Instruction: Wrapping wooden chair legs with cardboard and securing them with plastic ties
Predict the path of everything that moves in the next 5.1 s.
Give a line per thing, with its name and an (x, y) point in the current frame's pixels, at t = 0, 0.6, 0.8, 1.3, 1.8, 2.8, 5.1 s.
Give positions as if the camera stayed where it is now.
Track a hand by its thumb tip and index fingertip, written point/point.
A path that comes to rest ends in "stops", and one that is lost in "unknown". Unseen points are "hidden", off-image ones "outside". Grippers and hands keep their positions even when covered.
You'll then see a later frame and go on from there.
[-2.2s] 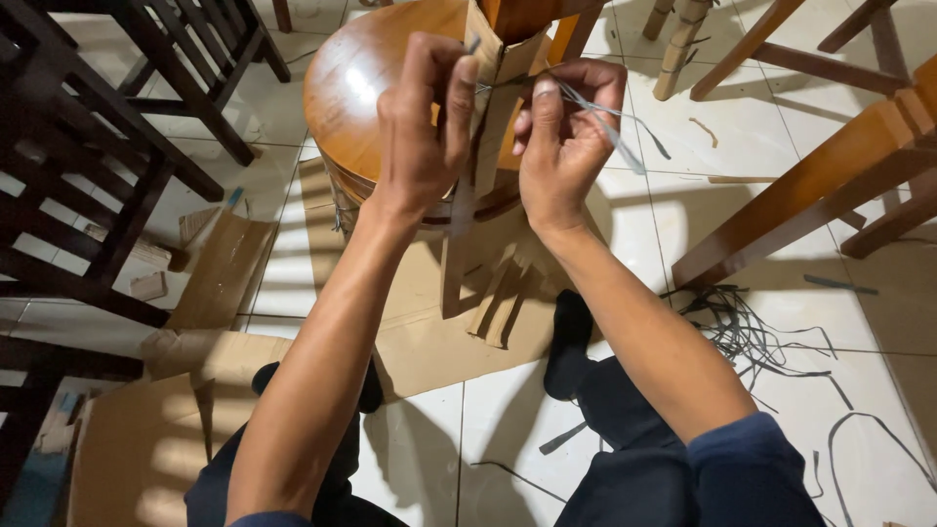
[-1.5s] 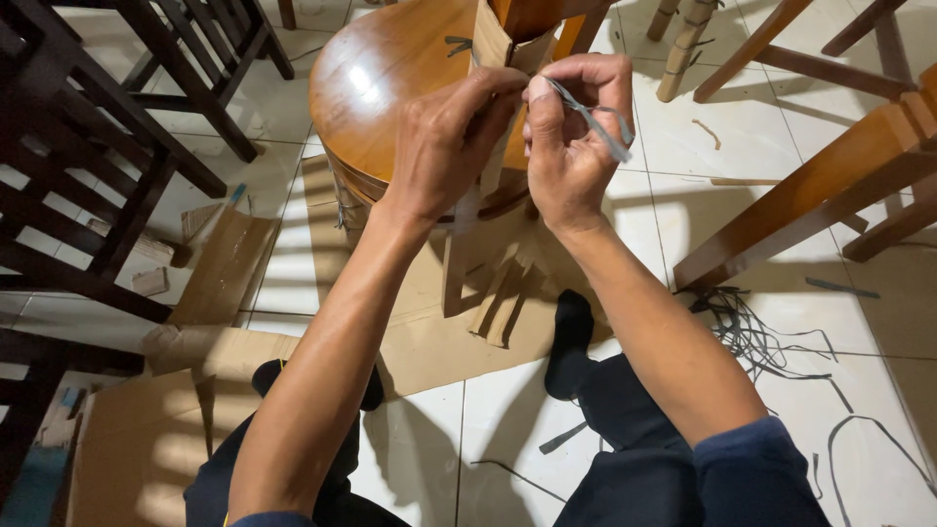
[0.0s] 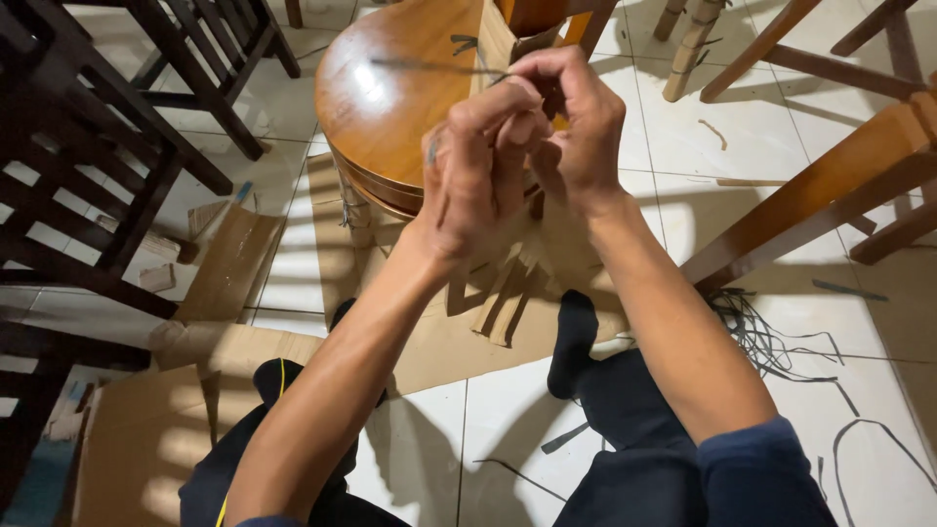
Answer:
grey plastic tie: (490, 73) (495, 77) (504, 76) (508, 85) (516, 98) (525, 90) hidden
left hand: (522, 114)/(516, 90) (475, 51)/(471, 21) (478, 80)/(489, 64) (490, 89)/(501, 74) (502, 89)/(498, 78) (506, 64)/(502, 67) (580, 304)/(571, 243)
right hand: (509, 86)/(515, 79) (491, 95)/(492, 92) (494, 98)/(499, 92) (513, 111)/(511, 99) (521, 84)/(519, 78) (515, 84)/(533, 85) (734, 368)/(726, 363)

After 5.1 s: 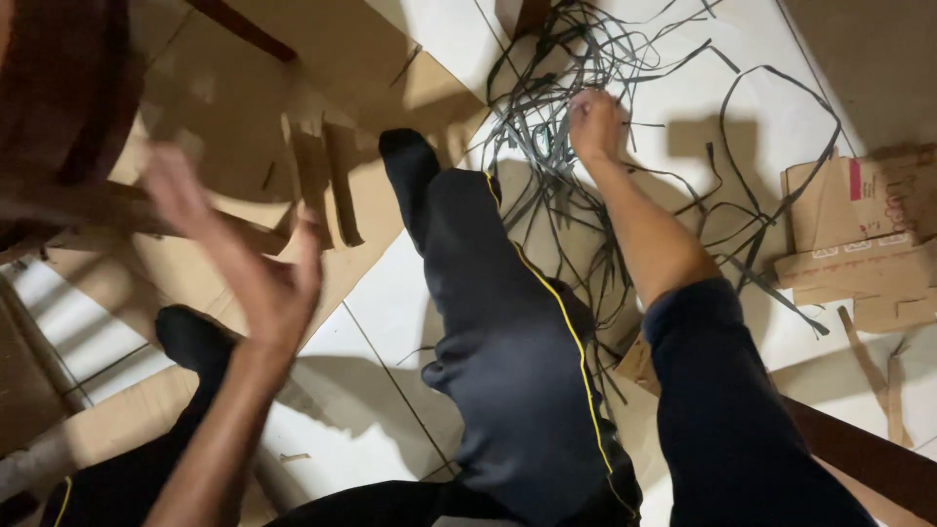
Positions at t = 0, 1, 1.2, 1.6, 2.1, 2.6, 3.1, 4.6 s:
long grey plastic tie: hidden hidden hidden hidden hidden (479, 27) (428, 68) (448, 335)
left hand: (328, 203)/(220, 150) (233, 273)/(140, 215) (242, 276)/(158, 202) (269, 273)/(247, 189) (264, 262)/(251, 182) (277, 277)/(267, 201) (366, 226)/(269, 107) (394, 303)/(403, 264)
right hand: (575, 104)/(567, 103) (494, 129)/(501, 104) (511, 122)/(518, 109) (535, 139)/(536, 116) (536, 146)/(527, 133) (519, 46)/(507, 37) (519, 94)/(468, 79) (563, 40)/(558, 18)

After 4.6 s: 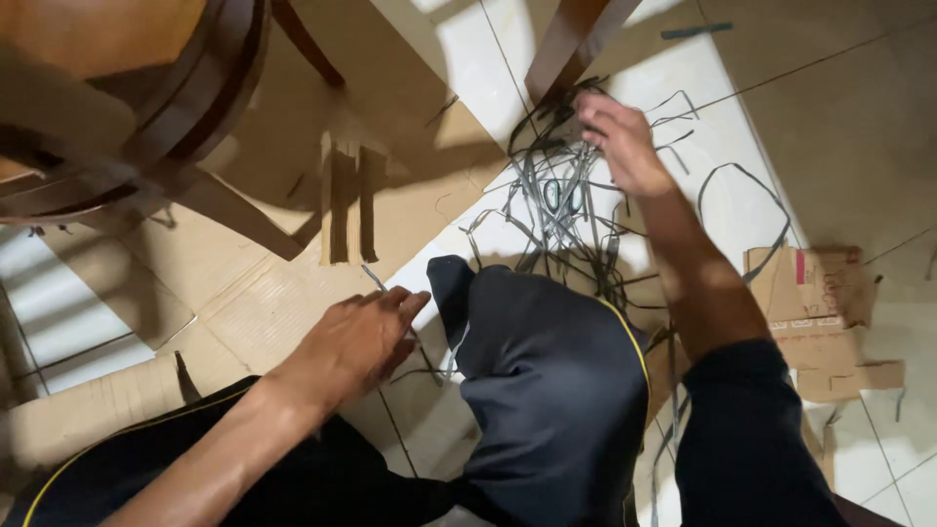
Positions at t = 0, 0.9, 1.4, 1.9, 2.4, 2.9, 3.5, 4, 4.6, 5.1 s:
grey plastic tie: (574, 110) (158, 72) (47, 179) (168, 21) outside outside outside outside outside outside
folded cardboard sleeve: (51, 110) (51, 110) (51, 110) (51, 110) outside outside hidden hidden hidden hidden
left hand: (405, 337)/(419, 299) (192, 179)/(248, 161) (20, 212)/(105, 199) outside (153, 147)/outside outside outside outside outside outside
right hand: (585, 118)/(581, 98) (266, 128)/(216, 95) (94, 171)/(83, 161) outside (49, 2)/(48, 18) outside outside (70, 63)/(56, 61) outside outside

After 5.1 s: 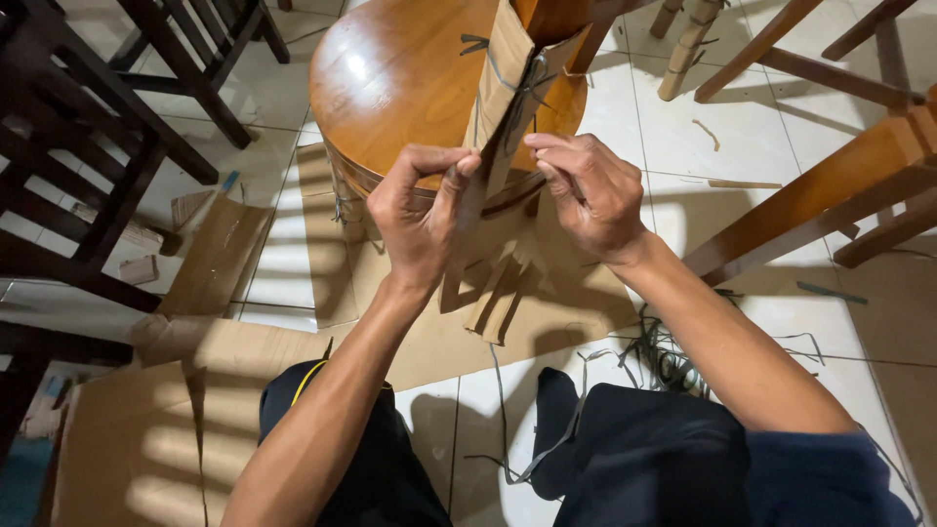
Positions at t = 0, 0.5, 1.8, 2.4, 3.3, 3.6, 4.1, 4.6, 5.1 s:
grey plastic tie: (498, 135) (506, 146) (504, 148) (503, 140) (522, 151) (519, 149) (517, 145) (527, 151) (503, 142)
left hand: (478, 158)/(471, 158) (523, 175)/(510, 178) (502, 175)/(513, 154) (502, 176)/(487, 178) (507, 154)/(509, 128) (508, 148)/(496, 140) (510, 137)/(501, 164) (516, 150)/(519, 163) (479, 132)/(485, 132)
right hand: (541, 161)/(536, 156) (525, 130)/(532, 120) (519, 154)/(518, 132) (518, 143)/(519, 126) (529, 153)/(508, 146) (522, 146)/(511, 129) (516, 152)/(515, 148) (525, 149)/(526, 151) (518, 165)/(522, 159)

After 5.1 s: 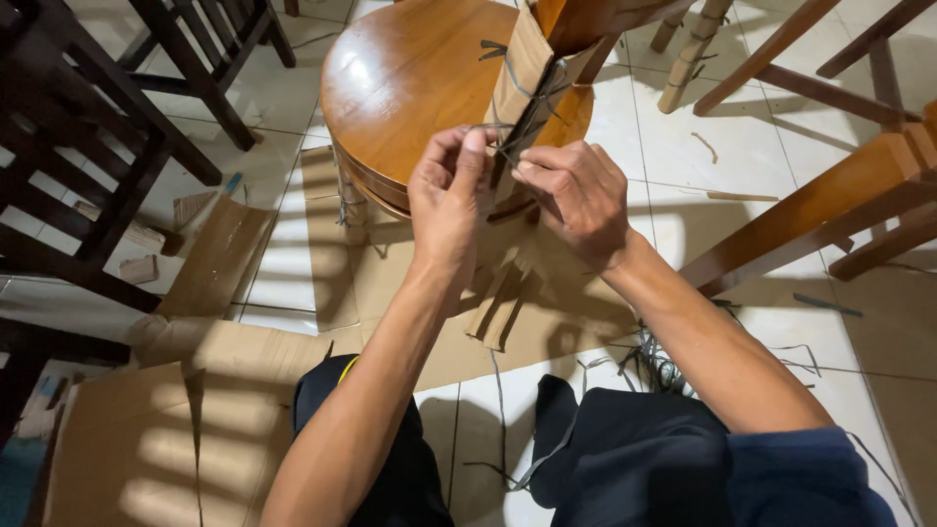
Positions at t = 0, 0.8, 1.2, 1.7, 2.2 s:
grey plastic tie: (502, 148) (505, 144) (526, 144) (504, 143) (497, 141)
left hand: (479, 138)/(484, 138) (433, 66)/(433, 72) (490, 152)/(514, 134) (493, 145)/(501, 138) (461, 126)/(471, 118)
right hand: (516, 170)/(520, 164) (539, 168)/(549, 175) (524, 155)/(531, 157) (521, 151)/(525, 129) (514, 147)/(507, 147)

